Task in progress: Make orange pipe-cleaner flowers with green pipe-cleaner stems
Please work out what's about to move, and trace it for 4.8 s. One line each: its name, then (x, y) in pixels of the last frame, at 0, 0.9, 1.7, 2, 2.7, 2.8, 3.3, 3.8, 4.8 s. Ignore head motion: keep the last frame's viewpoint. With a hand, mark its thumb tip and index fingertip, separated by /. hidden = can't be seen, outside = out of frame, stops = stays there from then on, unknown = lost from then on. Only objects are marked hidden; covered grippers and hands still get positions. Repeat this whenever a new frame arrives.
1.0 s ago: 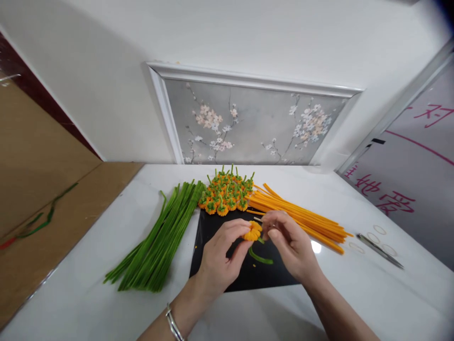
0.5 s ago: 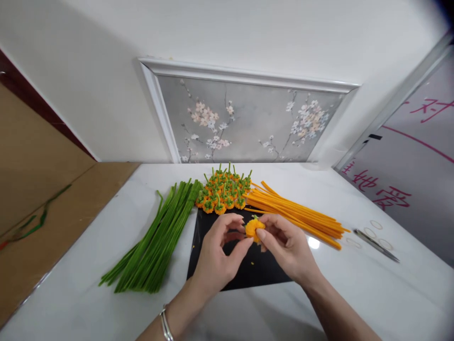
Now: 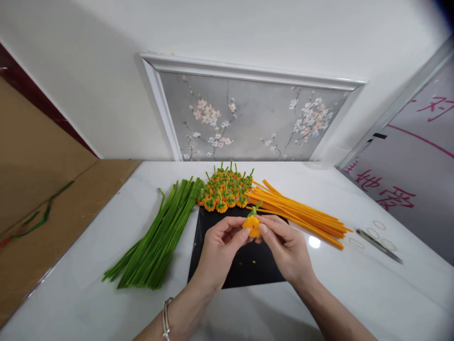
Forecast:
left hand: (251, 230)/(250, 224) (252, 228)/(246, 215) (249, 228)/(247, 228) (248, 226)/(249, 224) (250, 230)/(249, 216) (248, 227)/(249, 218) (246, 226)/(247, 219) (249, 229)/(249, 213) (246, 228)/(249, 217)

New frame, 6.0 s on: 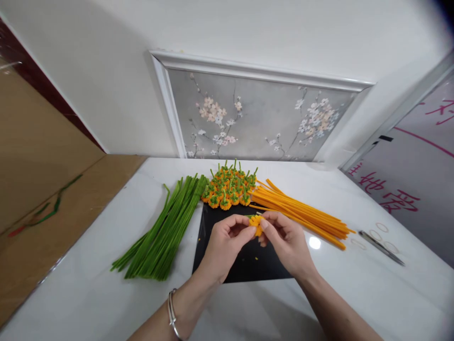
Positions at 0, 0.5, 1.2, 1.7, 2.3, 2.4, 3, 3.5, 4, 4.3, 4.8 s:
left hand: (257, 227)/(257, 226) (255, 234)/(260, 235) (253, 227)/(254, 220) (252, 219)/(252, 220) (249, 218)/(249, 219) (250, 216)/(249, 214) (253, 221)/(253, 218) (253, 221)/(251, 218) (253, 221)/(252, 222) (250, 215)/(249, 212) (242, 210)/(247, 213)
right hand: (261, 221)/(259, 222) (260, 228)/(257, 230) (263, 224)/(258, 215) (261, 224)/(255, 213) (257, 224)/(252, 214) (258, 223)/(252, 214) (258, 225)/(252, 216) (262, 223)/(252, 220) (261, 223)/(253, 228) (269, 219)/(260, 211) (267, 221)/(257, 217)

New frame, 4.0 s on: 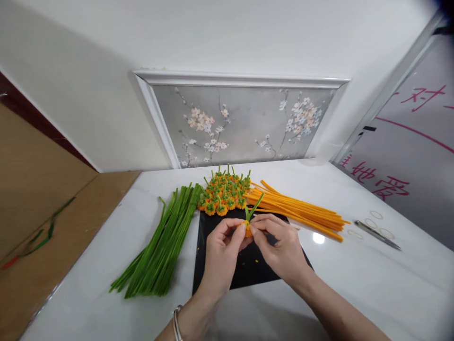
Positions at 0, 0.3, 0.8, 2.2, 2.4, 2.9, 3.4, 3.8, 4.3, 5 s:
orange pipe-cleaner flower with green stem: (248, 228) (246, 225) (248, 222) (254, 228) (256, 225) (256, 231) (254, 232) (251, 230) (250, 235) (251, 243)
left hand: (247, 226)/(247, 227) (244, 220)/(243, 217) (237, 216)/(243, 218) (255, 230)/(254, 222) (252, 229)/(251, 213) (254, 239)/(262, 233) (255, 241)/(256, 237) (254, 234)/(250, 226) (251, 237)/(255, 227) (254, 241)/(257, 234)
right hand: (255, 227)/(248, 233) (263, 222)/(254, 214) (262, 224)/(252, 221) (259, 224)/(256, 225) (262, 225)/(260, 222) (259, 227)/(257, 229) (258, 232)/(255, 228) (258, 234)/(256, 221) (260, 232)/(254, 234) (263, 238)/(250, 245)

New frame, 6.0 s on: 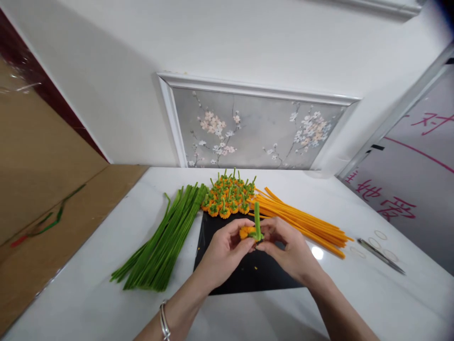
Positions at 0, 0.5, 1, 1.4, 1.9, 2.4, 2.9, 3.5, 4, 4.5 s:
orange pipe-cleaner flower with green stem: (249, 233) (246, 237) (251, 247) (256, 247) (249, 235) (255, 247) (248, 238) stops
left hand: (257, 240)/(259, 229) (253, 242)/(253, 240) (257, 252)/(263, 255) (257, 244)/(265, 254) (251, 234)/(254, 228) (258, 242)/(256, 242) (254, 239)/(250, 233) (252, 240)/(253, 234) (252, 242)/(251, 233) (256, 243)/(255, 233)
right hand: (258, 244)/(256, 231) (261, 237)/(258, 241) (258, 237)/(256, 244) (258, 235)/(258, 239) (254, 245)/(250, 228) (268, 232)/(254, 233) (261, 236)/(254, 241) (252, 237)/(251, 242) (252, 235)/(252, 241) (257, 236)/(251, 242)

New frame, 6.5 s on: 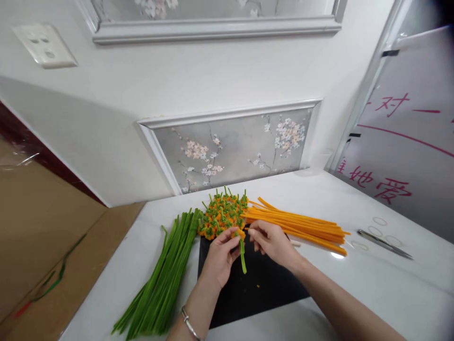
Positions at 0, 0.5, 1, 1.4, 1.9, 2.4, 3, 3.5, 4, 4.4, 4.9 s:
orange pipe-cleaner flower with green stem: (240, 236) (243, 241) (240, 236) (243, 238) (242, 239) (240, 239) (247, 244) (251, 251) (249, 244) stops
left hand: (242, 237)/(238, 229) (244, 240)/(243, 238) (238, 236)/(237, 234) (241, 240)/(242, 238) (240, 239)/(240, 236) (238, 238)/(238, 236) (246, 243)/(248, 242) (249, 245)/(251, 247) (244, 247)/(251, 246) (247, 248)/(255, 248) (248, 247)/(253, 250)
right hand: (250, 229)/(250, 237) (246, 243)/(237, 248) (244, 249)/(247, 246) (252, 241)/(245, 243) (250, 246)/(246, 249) (250, 241)/(244, 244) (253, 247)/(244, 245) (254, 240)/(245, 245) (249, 238)/(258, 253) (257, 244)/(256, 254) (258, 244)/(253, 248)

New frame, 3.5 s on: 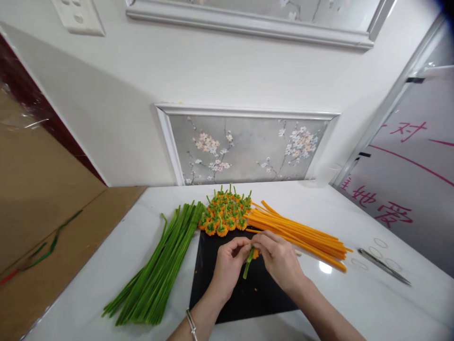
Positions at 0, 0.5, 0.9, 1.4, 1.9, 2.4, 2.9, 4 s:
left hand: (253, 245)/(255, 248) (248, 246)/(256, 247) (250, 248)/(259, 249) (252, 247)/(256, 251) (250, 239)/(252, 243) (252, 240)/(254, 243) (255, 247)/(257, 253) (249, 235)/(250, 233)
right hand: (259, 241)/(248, 245) (255, 238)/(261, 255) (261, 245)/(259, 255) (262, 246)/(257, 249) (261, 242)/(254, 238) (260, 241)/(259, 245) (268, 250)/(258, 257) (270, 253)/(267, 264)

